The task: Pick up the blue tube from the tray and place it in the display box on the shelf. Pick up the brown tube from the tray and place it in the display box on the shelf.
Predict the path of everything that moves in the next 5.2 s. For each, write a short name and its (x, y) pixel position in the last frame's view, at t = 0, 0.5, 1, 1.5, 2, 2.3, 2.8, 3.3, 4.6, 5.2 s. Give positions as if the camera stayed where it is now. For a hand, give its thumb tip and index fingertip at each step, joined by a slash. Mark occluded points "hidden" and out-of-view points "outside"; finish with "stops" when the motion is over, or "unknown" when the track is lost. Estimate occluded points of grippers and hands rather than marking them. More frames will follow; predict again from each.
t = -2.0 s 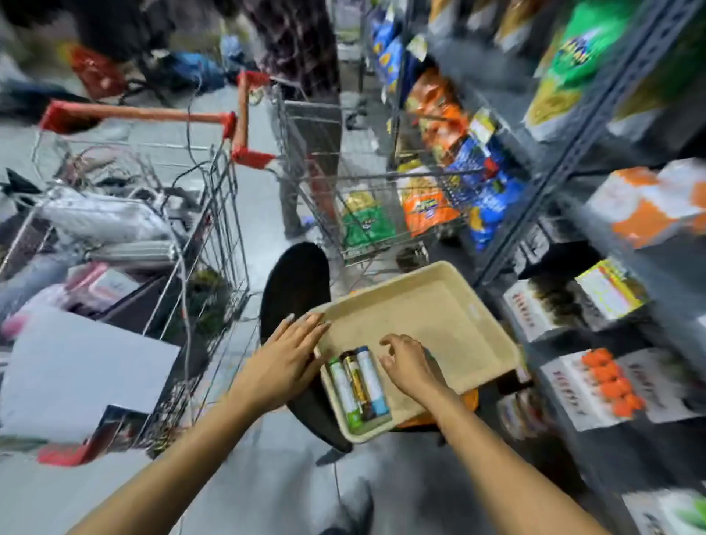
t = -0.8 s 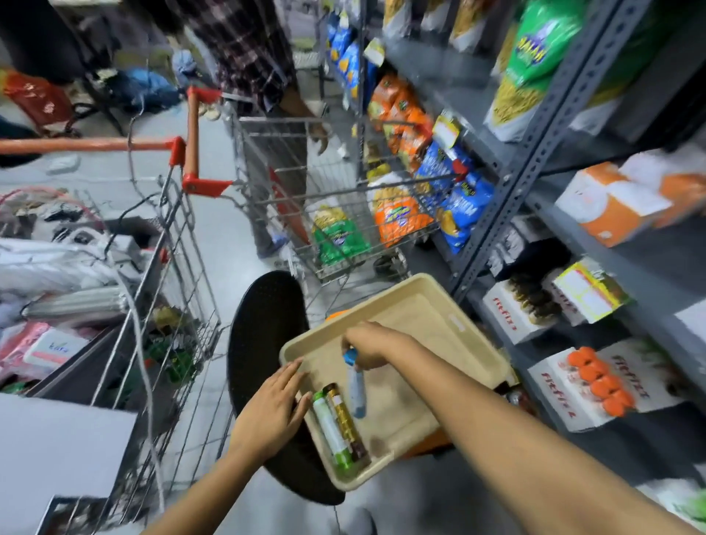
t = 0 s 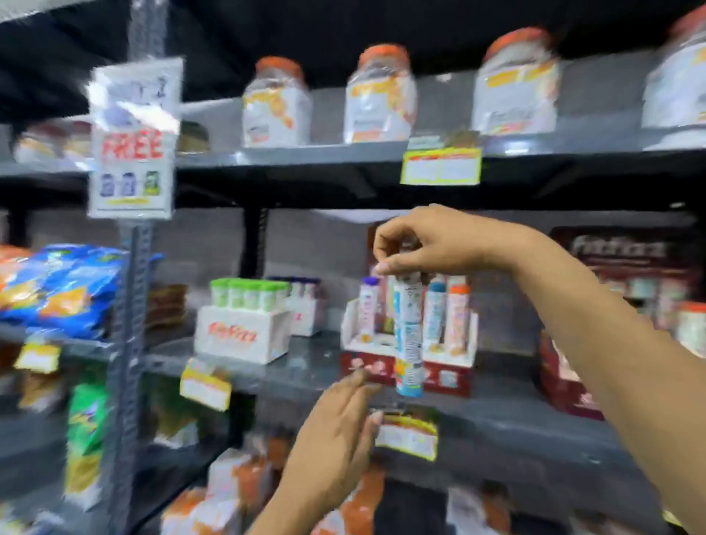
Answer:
blue tube: (408, 334) (649, 304) (687, 320) (670, 332) (671, 333) (669, 339) stops
left hand: (380, 412)/(377, 386) (572, 402)/(545, 363) (565, 405)/(543, 384) (570, 408)/(538, 405) (565, 408)/(541, 392) (568, 407)/(542, 389) (373, 493)/(358, 434) outside unknown
right hand: (373, 272)/(385, 271) (628, 255)/(606, 236) (681, 280)/(663, 259) (669, 291)/(650, 277) (667, 295)/(657, 284) (664, 307)/(643, 287) (399, 406)/(394, 388) outside unknown

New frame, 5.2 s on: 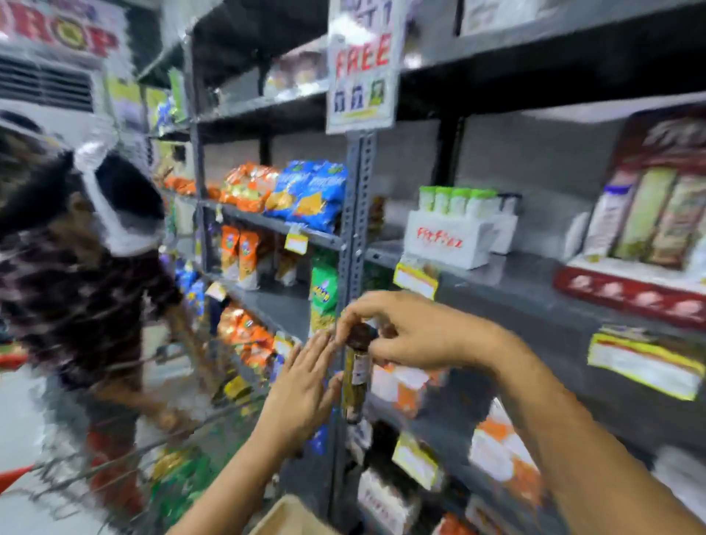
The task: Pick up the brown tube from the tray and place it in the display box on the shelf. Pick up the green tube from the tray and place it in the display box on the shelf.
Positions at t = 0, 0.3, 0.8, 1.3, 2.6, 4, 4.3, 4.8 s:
brown tube: (356, 373) (567, 259) (699, 215) (691, 214) (696, 226) stops
left hand: (341, 371)/(337, 339) (495, 312)/(488, 281) (576, 293)/(557, 287) (569, 295)/(557, 292) (543, 294)/(531, 261) outside outside outside
right hand: (370, 350)/(339, 342) (514, 203)/(515, 203) (693, 161)/(670, 147) (684, 174)/(675, 172) (601, 205)/(609, 181) outside outside outside

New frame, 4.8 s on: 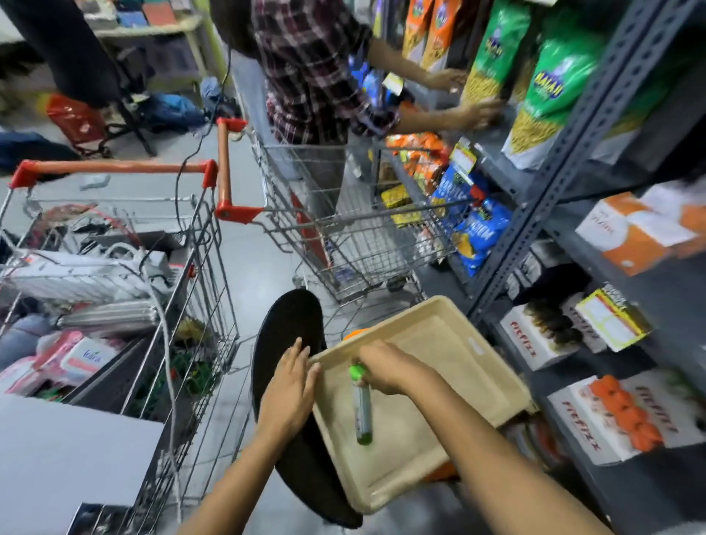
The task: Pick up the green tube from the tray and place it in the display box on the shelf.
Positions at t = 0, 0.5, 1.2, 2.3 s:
green tube: (362, 404) (704, 181) hidden hidden
left hand: (322, 364)/(312, 345) (551, 200)/(524, 185) outside outside
right hand: (361, 379)/(362, 378) outside unknown

